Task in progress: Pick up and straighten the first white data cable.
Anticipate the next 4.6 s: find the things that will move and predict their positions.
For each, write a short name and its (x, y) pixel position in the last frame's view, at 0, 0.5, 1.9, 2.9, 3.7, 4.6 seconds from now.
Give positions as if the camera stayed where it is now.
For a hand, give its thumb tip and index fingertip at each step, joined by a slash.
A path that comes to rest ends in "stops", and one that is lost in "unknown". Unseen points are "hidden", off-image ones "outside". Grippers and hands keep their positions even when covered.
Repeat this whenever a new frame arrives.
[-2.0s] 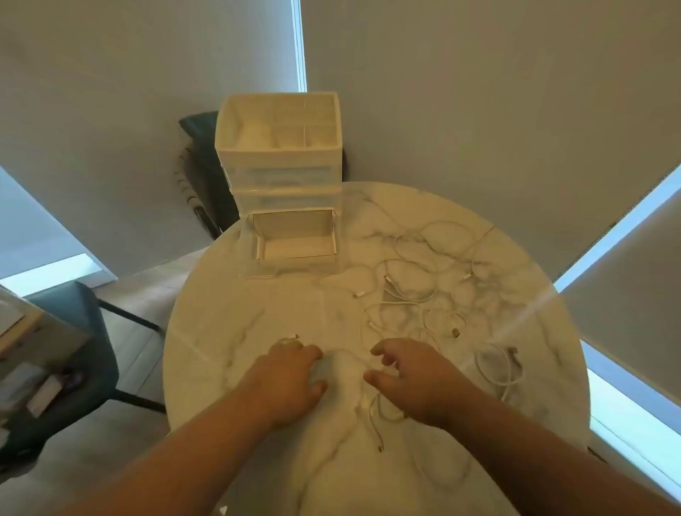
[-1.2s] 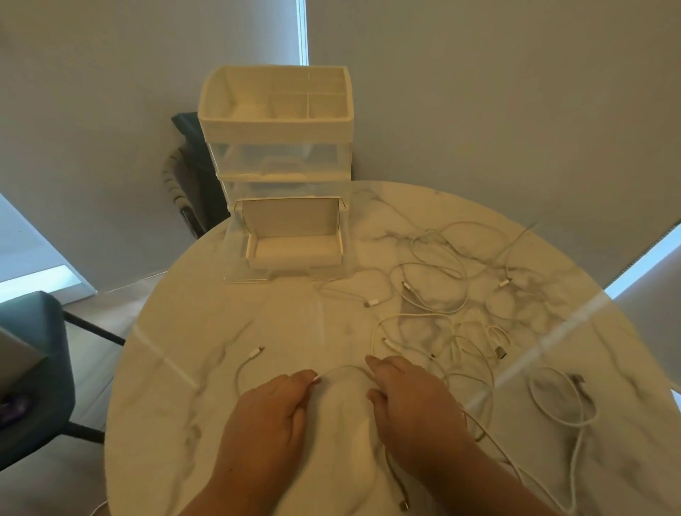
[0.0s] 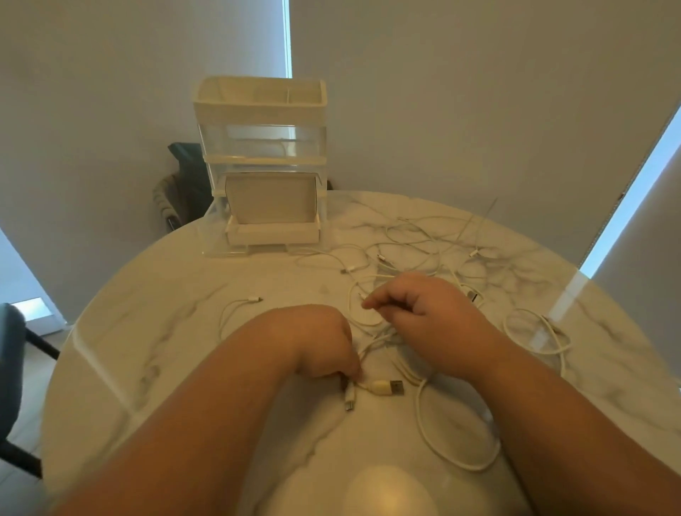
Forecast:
white USB data cable: (420, 399) (411, 372) (360, 299) (354, 262) (340, 294) (394, 315)
left hand: (366, 368)/(344, 367) (350, 304)/(355, 314) (278, 215)/(283, 234) (286, 217)/(307, 241) (234, 195)/(274, 211) (344, 276)/(341, 259)
right hand: (382, 308)/(362, 306) (389, 314)/(378, 310) (365, 330)/(365, 250) (358, 295)/(336, 296) (373, 292)/(369, 298) (378, 277)/(349, 272)

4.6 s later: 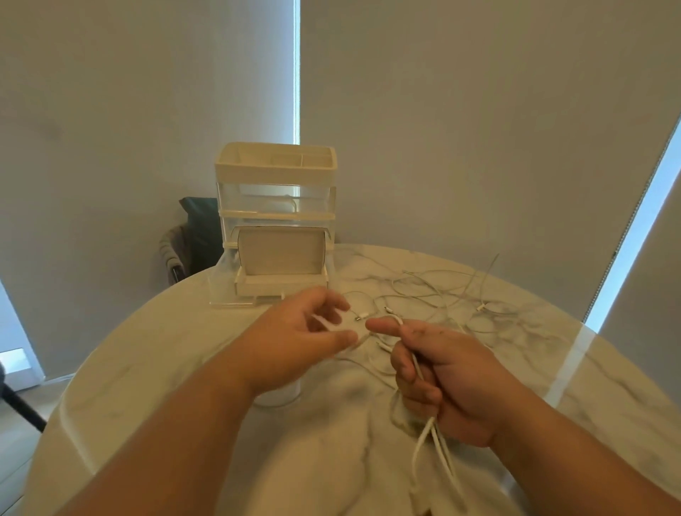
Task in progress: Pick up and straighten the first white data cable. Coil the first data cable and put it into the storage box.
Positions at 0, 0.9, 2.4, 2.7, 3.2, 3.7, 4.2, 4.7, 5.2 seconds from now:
white USB data cable: (417, 372) (385, 350) (378, 346) (393, 329) (389, 344) (396, 312) (447, 342) (390, 312) (431, 341)
left hand: (361, 331)/(357, 313) (389, 341)/(391, 346) (356, 319)/(356, 305) (338, 301)/(350, 292) (357, 319)/(361, 330) (286, 243)/(257, 275) (392, 443)/(427, 461) (364, 294)/(400, 297) (418, 413)/(453, 443)
right hand: (395, 332)/(365, 326) (424, 295)/(409, 295) (389, 327)/(388, 328) (418, 307)/(423, 302) (386, 382)/(370, 336) (414, 302)/(400, 317) (449, 271)/(425, 265) (396, 305)/(380, 296) (397, 304)/(382, 301)

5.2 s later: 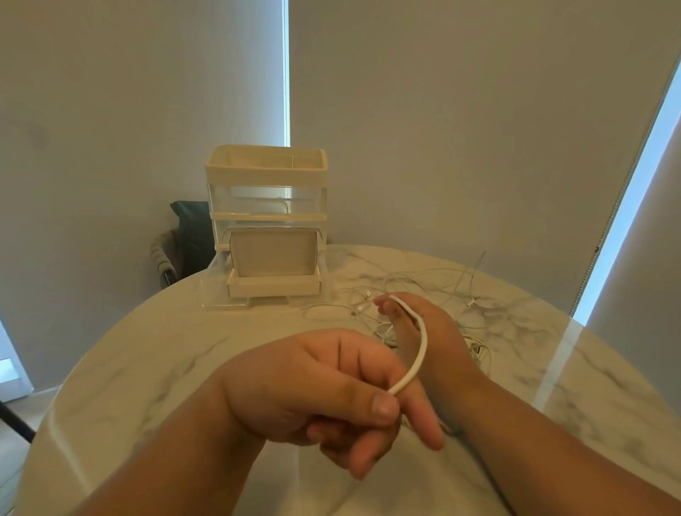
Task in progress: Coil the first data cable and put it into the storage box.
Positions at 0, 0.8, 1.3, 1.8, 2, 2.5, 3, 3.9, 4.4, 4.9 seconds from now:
white USB data cable: (420, 335) (412, 325) (357, 313) (363, 311) (371, 318) (376, 327) (371, 333) (348, 323) (373, 326) (394, 338)
left hand: (406, 401)/(440, 429) (404, 354)/(431, 387) (297, 246)/(335, 228) (337, 289)/(356, 259) (346, 293)/(366, 274) (363, 265)/(389, 252) (355, 267)/(376, 257) (328, 268)/(348, 240) (356, 304)/(394, 303) (386, 309)/(401, 334)
right hand: (388, 301)/(373, 298) (377, 306)/(359, 292) (364, 314)/(348, 305) (379, 302)/(362, 282) (391, 301)/(374, 292) (388, 311)/(371, 307) (380, 315)/(365, 313) (354, 340)/(340, 331) (374, 317)/(361, 318) (401, 301)/(386, 294)

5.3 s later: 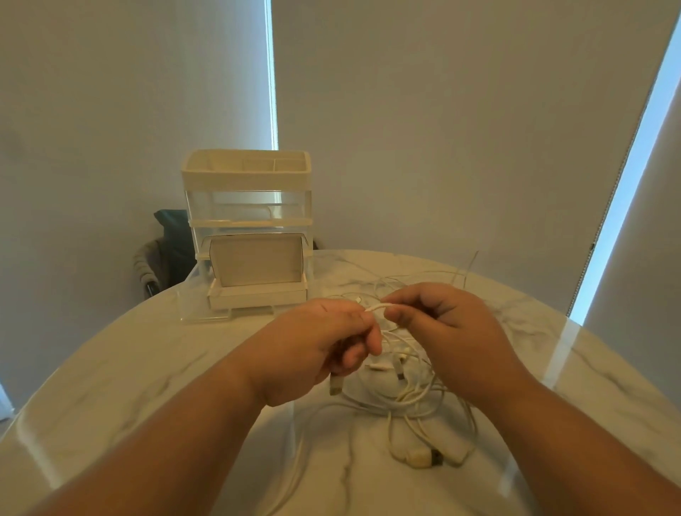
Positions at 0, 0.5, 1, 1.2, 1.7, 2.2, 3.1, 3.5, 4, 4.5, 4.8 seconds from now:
white USB data cable: (383, 346) (381, 319) (355, 322) (345, 325) (330, 325) (329, 340) (364, 337) (370, 341) (368, 337) (356, 328) (360, 325)
left hand: (368, 313)/(380, 351) (326, 266)/(321, 302) (310, 245)/(324, 253) (320, 251)/(359, 249) (306, 250)/(332, 242) (308, 255)/(335, 250) (364, 294)/(376, 318) (381, 321)/(376, 354) (353, 305)/(356, 349) (330, 283)/(335, 322) (341, 285)/(348, 326)
right hand: (386, 309)/(381, 308) (411, 292)/(411, 290) (375, 322)/(364, 308) (369, 330)/(355, 315) (347, 366)/(327, 346) (341, 370)/(325, 352) (376, 305)/(366, 312) (383, 304)/(372, 301) (381, 313)/(378, 300) (393, 325)/(396, 301) (403, 306)/(396, 305)

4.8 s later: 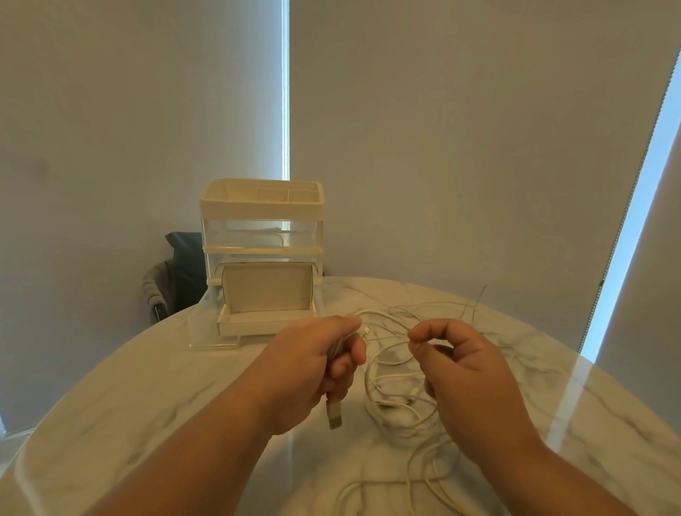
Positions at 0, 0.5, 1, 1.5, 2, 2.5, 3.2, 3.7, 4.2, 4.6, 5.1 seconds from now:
white USB data cable: (375, 362) (368, 375) (365, 366) (362, 366) (360, 359) (358, 356) (373, 357) (359, 356) (377, 360) (345, 340) (342, 337)
left hand: (357, 320)/(364, 364) (379, 335)/(415, 339) (359, 313)/(389, 298) (357, 314)/(379, 296) (358, 316)/(380, 297) (352, 324)/(378, 308) (365, 360)/(382, 369) (354, 354)/(362, 367) (386, 359)/(388, 411) (335, 303)/(364, 310) (337, 301)/(360, 284)
right hand: (417, 343)/(411, 343) (376, 384)/(364, 377) (359, 401)/(347, 397) (360, 391)/(359, 409) (352, 390)/(366, 406) (373, 381)/(355, 383) (385, 365)/(354, 369) (401, 355)/(385, 350) (417, 328)/(410, 323) (372, 368)/(347, 343) (359, 399)/(336, 375)

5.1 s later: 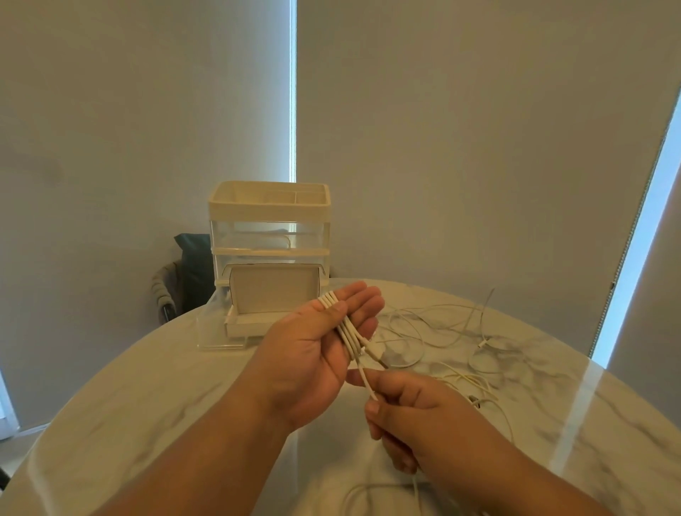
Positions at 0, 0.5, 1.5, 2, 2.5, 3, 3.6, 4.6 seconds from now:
white USB data cable: (349, 338) (349, 333) (358, 335) (386, 367) (381, 376) (379, 375) (376, 379) (349, 337)
left hand: (344, 303)/(367, 286) (349, 310)/(367, 287) (367, 330)/(390, 312) (396, 381)/(406, 393) (397, 381)/(394, 406) (388, 379)/(392, 404) (401, 348)/(394, 419) (349, 311)/(368, 294)
right hand: (366, 401)/(342, 377) (363, 397)/(343, 375) (381, 367)/(374, 378) (392, 385)/(385, 387) (387, 386)/(388, 371) (405, 363)/(395, 359) (401, 350)/(396, 360) (355, 409)/(334, 405)

